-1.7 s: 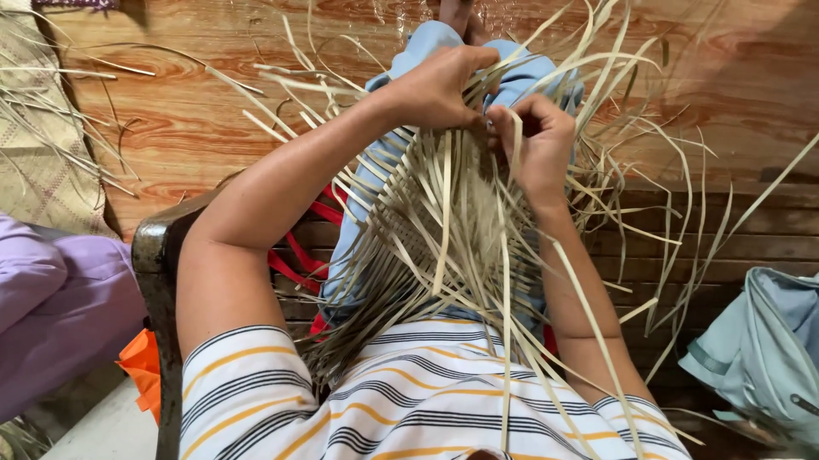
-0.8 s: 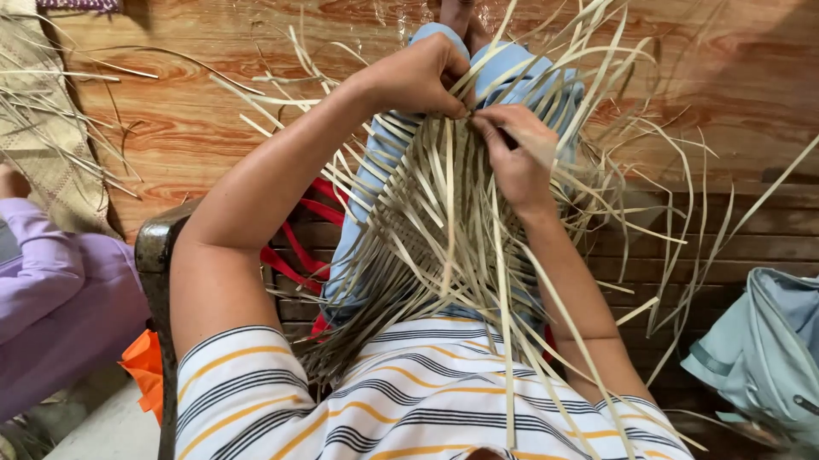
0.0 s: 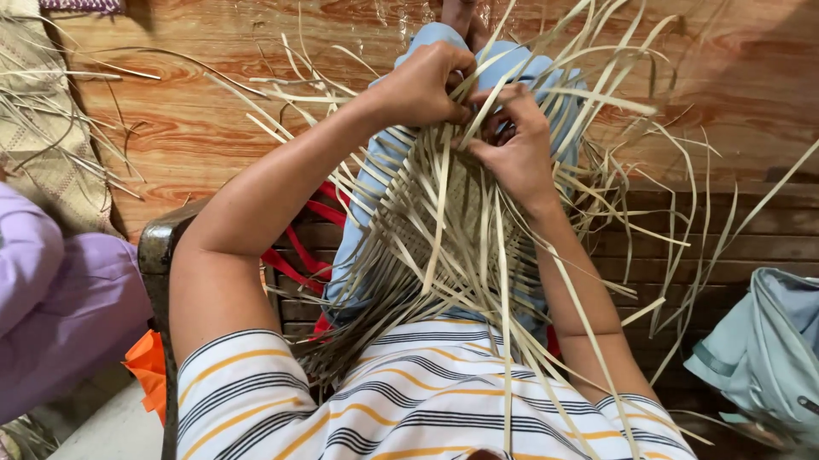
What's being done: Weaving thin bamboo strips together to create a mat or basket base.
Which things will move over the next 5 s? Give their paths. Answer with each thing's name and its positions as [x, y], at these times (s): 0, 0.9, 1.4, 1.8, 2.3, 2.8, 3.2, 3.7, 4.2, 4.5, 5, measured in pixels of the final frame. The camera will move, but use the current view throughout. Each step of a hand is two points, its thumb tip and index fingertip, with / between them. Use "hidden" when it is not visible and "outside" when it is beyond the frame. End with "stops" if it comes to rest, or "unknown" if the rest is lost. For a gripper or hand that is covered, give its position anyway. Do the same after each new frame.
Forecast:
partly woven bamboo mat: [445, 224] [442, 224] [443, 226] [443, 225] [442, 225] [444, 224] [444, 226] [472, 218] [481, 211] [481, 208] [449, 205]
left hand: [459, 112]/[451, 97] [448, 121]/[456, 106] [449, 125]/[463, 119] [438, 129]/[452, 119] [441, 120]/[452, 106] [433, 113]/[455, 115] [442, 124]/[452, 111] [500, 140]/[480, 130] [494, 103]/[462, 114] [495, 91]/[476, 45] [470, 195]/[478, 155]
right hand: [454, 141]/[473, 94] [455, 148]/[465, 115] [471, 125]/[471, 116] [456, 137]/[462, 121] [447, 139]/[450, 127] [460, 122]/[459, 118] [449, 133]/[462, 118] [492, 90]/[498, 82] [477, 196]/[464, 135] [448, 254]/[435, 226] [444, 258]/[434, 247]

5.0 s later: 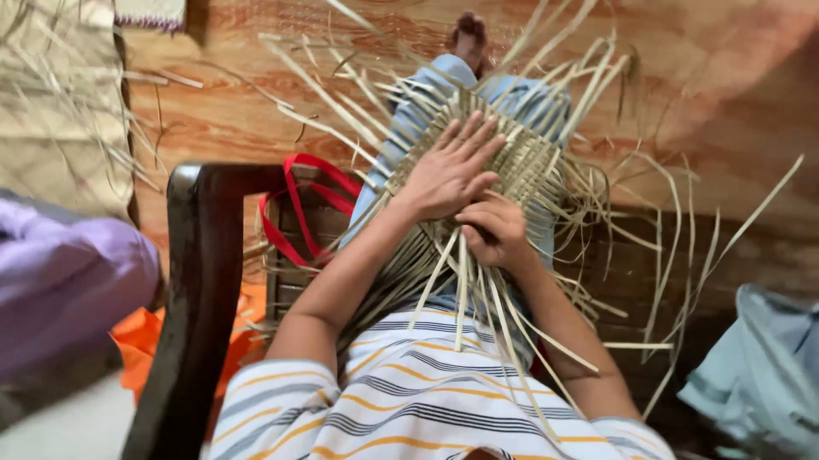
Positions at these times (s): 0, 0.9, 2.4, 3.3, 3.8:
partly woven bamboo mat: [471, 181] [451, 180] [453, 180] [455, 164] [457, 161]
left hand: [492, 174]/[502, 137] [350, 186]/[355, 176] [374, 176]/[373, 174] [380, 136]/[391, 114] [387, 112]/[401, 94]
right hand: [464, 231]/[455, 221] [431, 234]/[414, 233] [407, 203]/[412, 197] [400, 195]/[408, 190] [397, 193]/[402, 187]

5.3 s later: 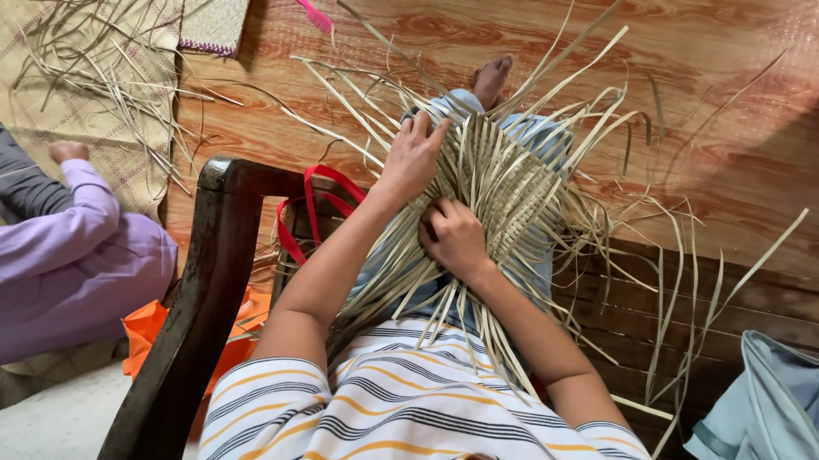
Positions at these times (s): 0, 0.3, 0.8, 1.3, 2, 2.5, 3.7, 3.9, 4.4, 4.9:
partly woven bamboo mat: [486, 198] [484, 198] [485, 194] [482, 197] [483, 202] [482, 202] [518, 195] [533, 202] stops
single long bamboo strip: hidden hidden hidden hidden hidden hidden hidden [732, 404] outside [694, 178]
left hand: [430, 143]/[447, 120] [431, 144]/[447, 119] [437, 124]/[458, 95] [472, 112]/[502, 105] [490, 126]/[522, 132] [502, 132]/[538, 139] [561, 153]/[605, 152] [548, 145]/[604, 134] [584, 138]/[621, 135] [688, 221]/[706, 198]
right hand: [421, 223]/[430, 220] [422, 224]/[430, 221] [422, 221]/[427, 219] [429, 213]/[434, 208] [430, 215]/[435, 209] [430, 214]/[432, 202] [659, 305]/[671, 303] [725, 397]/[730, 397] outside [645, 214]/[658, 208]

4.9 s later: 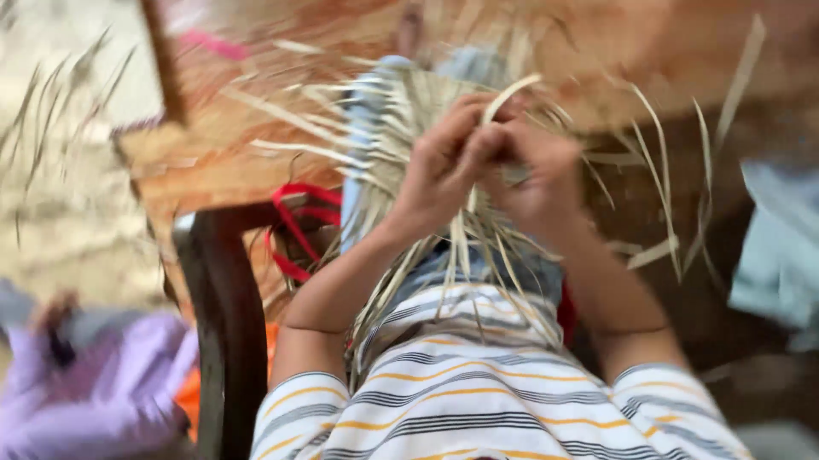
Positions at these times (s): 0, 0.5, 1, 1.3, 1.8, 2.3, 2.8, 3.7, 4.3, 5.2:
partly woven bamboo mat: [442, 160] [442, 160] [442, 160] [437, 174] [452, 180] [448, 178] [444, 188] [445, 192] [447, 187] [445, 195]
single long bamboo strip: [499, 102] [345, 138] [380, 127] [373, 131] [376, 116] [374, 114] [374, 109] hidden hidden hidden
left hand: [498, 153]/[511, 120] [330, 172]/[317, 152] [326, 231]/[328, 232] [319, 185]/[337, 204] [359, 166]/[353, 156] [361, 154]/[357, 149] [358, 156]/[352, 144] [352, 167]/[358, 156] [364, 154]/[353, 139] [359, 161]/[335, 143]
right hand: [484, 154]/[492, 143] [355, 117]/[357, 119] [410, 52]/[412, 58] [394, 78]/[398, 81] [384, 94]/[388, 95] [385, 96]/[388, 95] [365, 150]/[351, 147] [368, 147]/[354, 145] [390, 156]/[372, 165] [372, 159]/[364, 157]

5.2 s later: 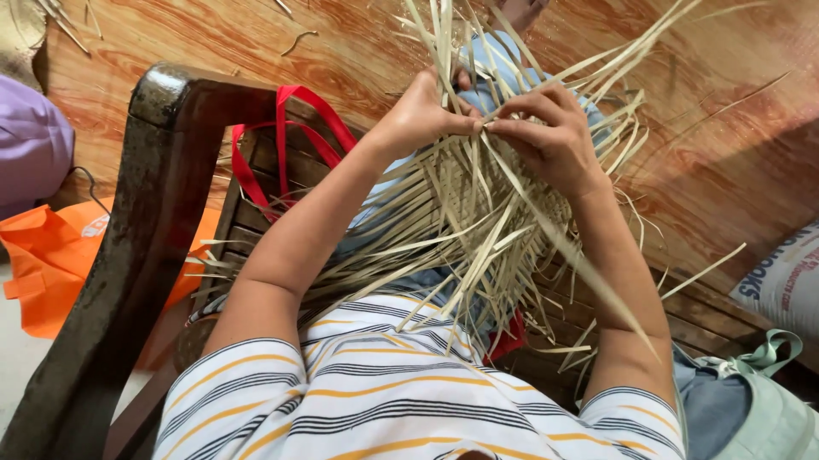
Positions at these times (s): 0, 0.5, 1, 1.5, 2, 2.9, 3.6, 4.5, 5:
partly woven bamboo mat: [494, 198] [496, 197] [504, 200] [501, 199] [498, 199] [499, 200] [508, 190] [510, 182] [511, 183]
left hand: [480, 128]/[468, 91] [474, 125]/[473, 88] [483, 119]/[479, 104] [478, 123]/[482, 113] [485, 118]/[486, 115] [486, 122]/[484, 115] [485, 110]/[485, 110] [495, 113]/[456, 85] [504, 100]/[454, 76]
right hand: [493, 133]/[490, 127] [489, 103]/[487, 104] [496, 121]/[495, 109] [504, 123]/[496, 111] [500, 133]/[496, 127] [498, 100]/[489, 94] [506, 123]/[512, 119] [535, 269]/[510, 278] [591, 225]/[583, 214]

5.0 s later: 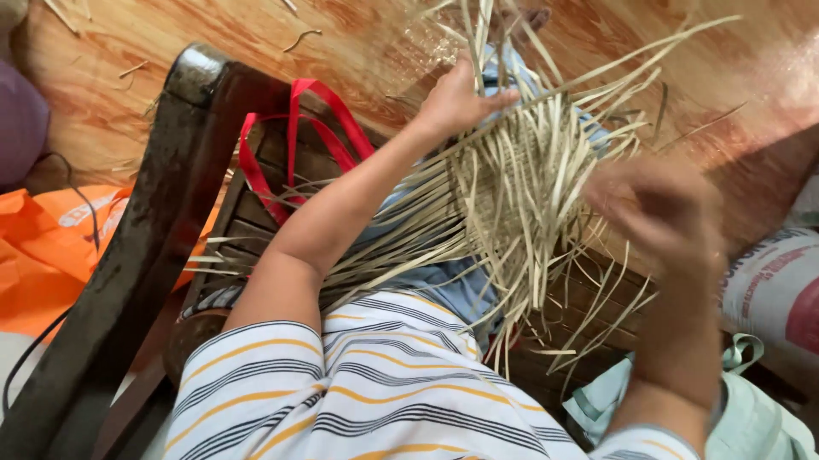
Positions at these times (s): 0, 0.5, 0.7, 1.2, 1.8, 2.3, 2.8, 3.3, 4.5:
partly woven bamboo mat: [518, 179] [509, 193] [509, 194] [512, 199] [505, 193] [508, 200] [506, 202] [502, 207] [510, 206]
left hand: [520, 95]/[468, 69] [499, 130]/[478, 124] [490, 124]/[474, 127] [485, 128]/[477, 132] [480, 124]/[483, 114] [488, 132]/[478, 120] [485, 132]/[482, 137] [479, 143]/[469, 123] [467, 149]/[472, 142]
right hand: [608, 219]/[601, 208] [499, 118]/[501, 110] [499, 125]/[499, 119] [507, 120]/[497, 120] [498, 114]/[499, 114] [494, 137]/[485, 126] [484, 124]/[491, 119] [484, 147]/[483, 140] [473, 144]/[482, 136]

